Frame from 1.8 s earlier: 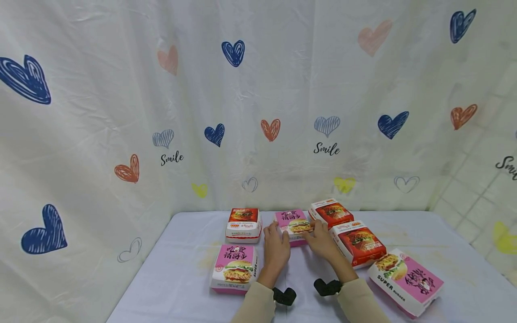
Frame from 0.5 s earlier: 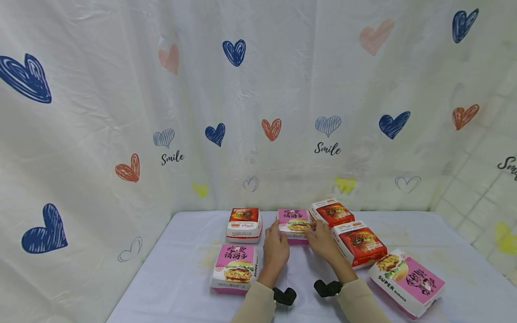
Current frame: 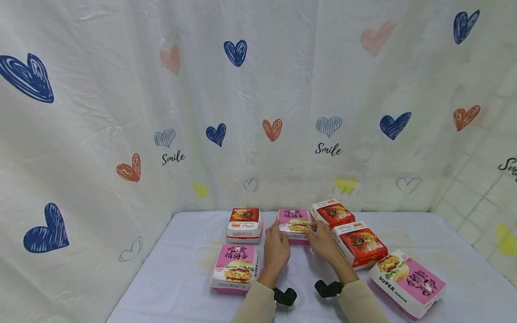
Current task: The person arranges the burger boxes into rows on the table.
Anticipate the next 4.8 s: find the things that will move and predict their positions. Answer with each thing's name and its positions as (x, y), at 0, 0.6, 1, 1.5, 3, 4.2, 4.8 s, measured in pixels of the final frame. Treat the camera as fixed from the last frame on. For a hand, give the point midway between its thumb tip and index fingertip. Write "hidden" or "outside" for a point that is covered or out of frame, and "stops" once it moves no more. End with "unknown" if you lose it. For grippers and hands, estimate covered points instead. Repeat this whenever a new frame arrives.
red and white burger box: (360, 245) (360, 245) (360, 245) (358, 245) (315, 266) (307, 266) (306, 266)
left hand: (288, 227) (292, 222) (328, 238) (349, 246) (310, 257) (304, 259) (304, 261)
right hand: (317, 230) (322, 223) (358, 215) (373, 233) (331, 256) (322, 252) (324, 253)

